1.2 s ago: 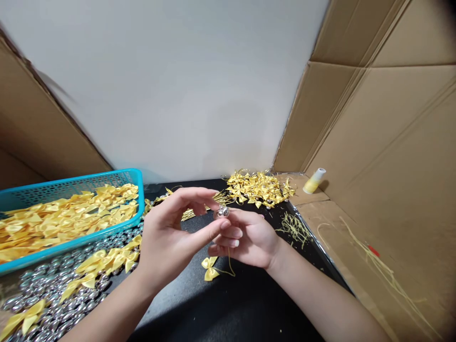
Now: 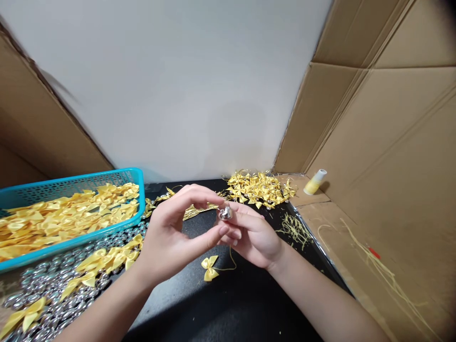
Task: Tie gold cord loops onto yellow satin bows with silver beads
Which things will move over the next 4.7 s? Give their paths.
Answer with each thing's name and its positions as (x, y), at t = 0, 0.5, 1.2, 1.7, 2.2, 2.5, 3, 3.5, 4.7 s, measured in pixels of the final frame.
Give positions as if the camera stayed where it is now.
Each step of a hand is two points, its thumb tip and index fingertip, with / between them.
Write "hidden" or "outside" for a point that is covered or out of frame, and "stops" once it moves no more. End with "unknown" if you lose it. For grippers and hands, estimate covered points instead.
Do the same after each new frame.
yellow satin bow: (210, 268) (210, 268) (220, 291) (238, 284) (239, 269) (240, 261) (242, 236) (224, 240) (212, 188)
silver bead: (225, 214) (215, 221) hidden hidden hidden hidden hidden hidden hidden
long thin gold cord: (232, 258) (227, 262) (225, 199) (245, 241) (247, 235) (245, 221) (248, 216) (250, 227) (232, 218)
left hand: (223, 223)/(225, 206) (210, 200)/(208, 206) (229, 127)/(230, 139) unknown
right hand: (220, 209)/(222, 218) (216, 205)/(210, 222) (225, 169)/(215, 165) (245, 189)/(241, 196) (252, 182)/(248, 187) (250, 167)/(247, 172) (265, 155)/(261, 160) (289, 179)/(291, 189) (250, 199)/(263, 223)

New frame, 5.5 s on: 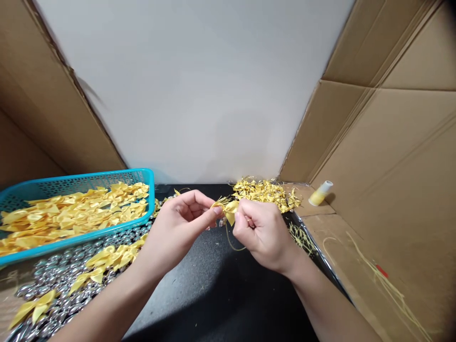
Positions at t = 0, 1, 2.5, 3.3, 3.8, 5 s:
long thin gold cord: (234, 248) (235, 249) (228, 235) (229, 235) (228, 237) hidden
left hand: (225, 210)/(217, 213) (226, 212)/(218, 216) (223, 212)/(219, 216) (220, 215)/(221, 214) (223, 221)/(225, 210) (221, 219)/(230, 210)
right hand: (236, 215)/(254, 231) (236, 217)/(252, 231) (237, 216)/(254, 232) (238, 217)/(249, 235) (236, 223)/(247, 242) (235, 220)/(248, 239)

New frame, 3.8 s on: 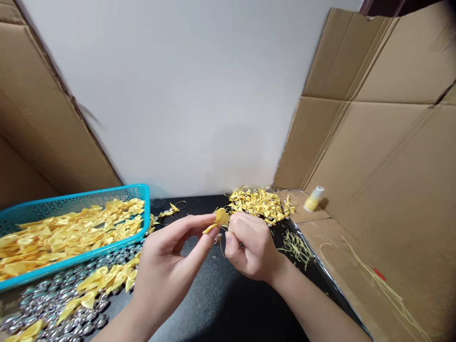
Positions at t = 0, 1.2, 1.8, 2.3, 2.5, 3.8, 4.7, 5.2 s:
long thin gold cord: (222, 249) hidden hidden (229, 277) (227, 261) (225, 275) (222, 267) (218, 259)
left hand: (216, 233)/(218, 222) (215, 231)/(222, 222) (221, 231)/(226, 225) (217, 227)/(211, 226) (214, 226)/(209, 231) (211, 241)/(220, 244) (213, 222)/(212, 223) (211, 224)/(211, 225)
right hand: (228, 234)/(240, 253) (227, 231)/(240, 250) (226, 228)/(233, 247) (228, 223)/(223, 227) (224, 223)/(221, 227) (226, 238)/(216, 231) (228, 218)/(227, 224) (227, 223)/(223, 226)

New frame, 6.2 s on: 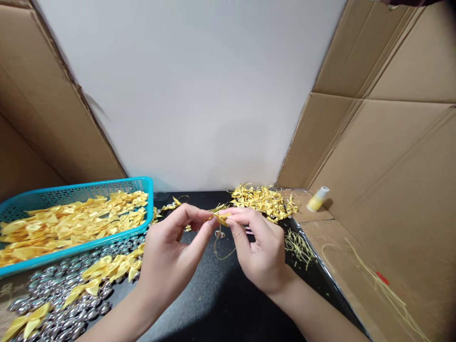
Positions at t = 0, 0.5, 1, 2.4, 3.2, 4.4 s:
yellow satin bow: (222, 218) (221, 222) (221, 226) (221, 224) (226, 220) (245, 248)
silver bead: (219, 234) (221, 236) (222, 239) hidden (229, 230) (242, 251)
long thin gold cord: (223, 258) (223, 260) (225, 256) (228, 259) (229, 249) (276, 208)
left hand: (213, 221)/(213, 224) (213, 231)/(215, 232) (212, 236)/(215, 238) (213, 237)/(218, 240) (221, 225)/(222, 227) (244, 245)/(243, 250)
right hand: (232, 221)/(224, 227) (229, 233)/(221, 227) (230, 239)/(223, 232) (227, 234)/(220, 228) (228, 213)/(224, 217) (305, 167)/(309, 168)

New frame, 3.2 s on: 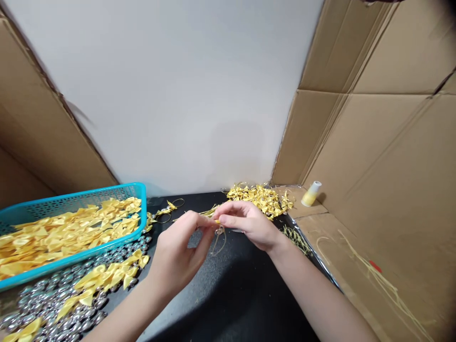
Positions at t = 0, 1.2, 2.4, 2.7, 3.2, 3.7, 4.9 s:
yellow satin bow: (217, 221) (239, 247) (243, 253) (241, 246) (228, 253) (209, 286) (218, 308)
silver bead: (219, 231) (236, 250) hidden hidden hidden hidden (217, 316)
long thin gold cord: (217, 250) (268, 206) (265, 225) (263, 220) (253, 226) (230, 250) (212, 250)
left hand: (212, 226)/(213, 228) (237, 244)/(237, 249) (246, 253)/(250, 250) (240, 248)/(243, 248) (229, 267)/(233, 272) (204, 316)/(216, 295) outside/(218, 318)
right hand: (217, 214)/(215, 218) (295, 163)/(299, 164) (289, 171)/(293, 175) (293, 170)/(299, 175) (278, 174)/(283, 176) (235, 197)/(238, 197) (218, 297)/(214, 292)

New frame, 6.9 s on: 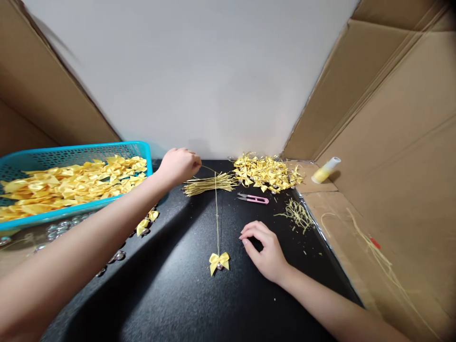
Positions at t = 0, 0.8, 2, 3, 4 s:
short gold tie piece: (207, 167) (230, 233) (219, 245) (220, 253) (219, 258)
left hand: (197, 165)/(198, 168) (227, 237)/(223, 245) (214, 254)/(209, 259) (212, 260)/(216, 254) (212, 261)/(216, 258)
right hand: (246, 239)/(241, 244) (239, 234)/(235, 223) (223, 244)/(225, 254) (224, 249)/(228, 248) (222, 250)/(228, 252)

